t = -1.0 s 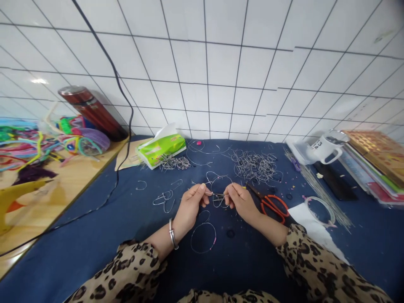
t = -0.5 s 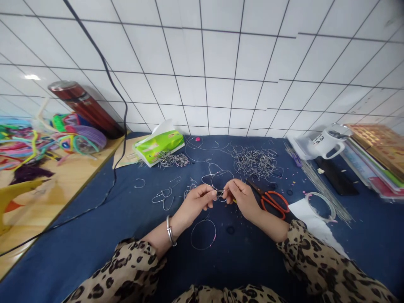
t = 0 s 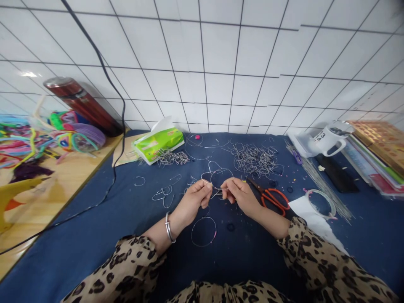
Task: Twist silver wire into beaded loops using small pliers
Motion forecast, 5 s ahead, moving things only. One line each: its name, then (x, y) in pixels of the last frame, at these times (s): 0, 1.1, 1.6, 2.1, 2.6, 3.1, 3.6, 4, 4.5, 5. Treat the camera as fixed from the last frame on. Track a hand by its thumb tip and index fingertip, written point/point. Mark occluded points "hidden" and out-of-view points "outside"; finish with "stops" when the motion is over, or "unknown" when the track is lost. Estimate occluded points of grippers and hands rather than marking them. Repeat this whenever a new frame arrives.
silver wire ring with petal loops: (217, 179) (218, 192) (216, 190) (216, 184) (218, 180) (212, 196) (212, 195) (215, 195) (212, 198) (190, 187)
left hand: (212, 185)/(211, 192) (213, 188)/(213, 193) (211, 186)/(211, 191) (207, 181)/(212, 185) (213, 187)/(213, 182) (208, 182)/(210, 183) (207, 182)/(211, 184) (206, 181)/(211, 184) (211, 188)/(211, 192) (181, 173)/(182, 178)
right hand: (229, 182)/(223, 189) (231, 181)/(228, 185) (228, 185)/(225, 185) (230, 180)/(226, 183) (231, 180)/(227, 181) (225, 188)/(219, 188) (225, 185)/(220, 186) (226, 185)/(220, 186) (224, 191)/(218, 189) (223, 203)/(225, 187)

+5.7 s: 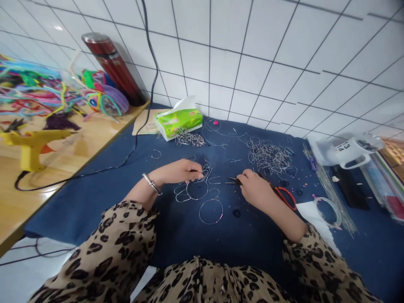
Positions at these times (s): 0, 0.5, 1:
left hand: (202, 177)/(198, 182) (204, 179)/(204, 181) (216, 179)/(217, 178)

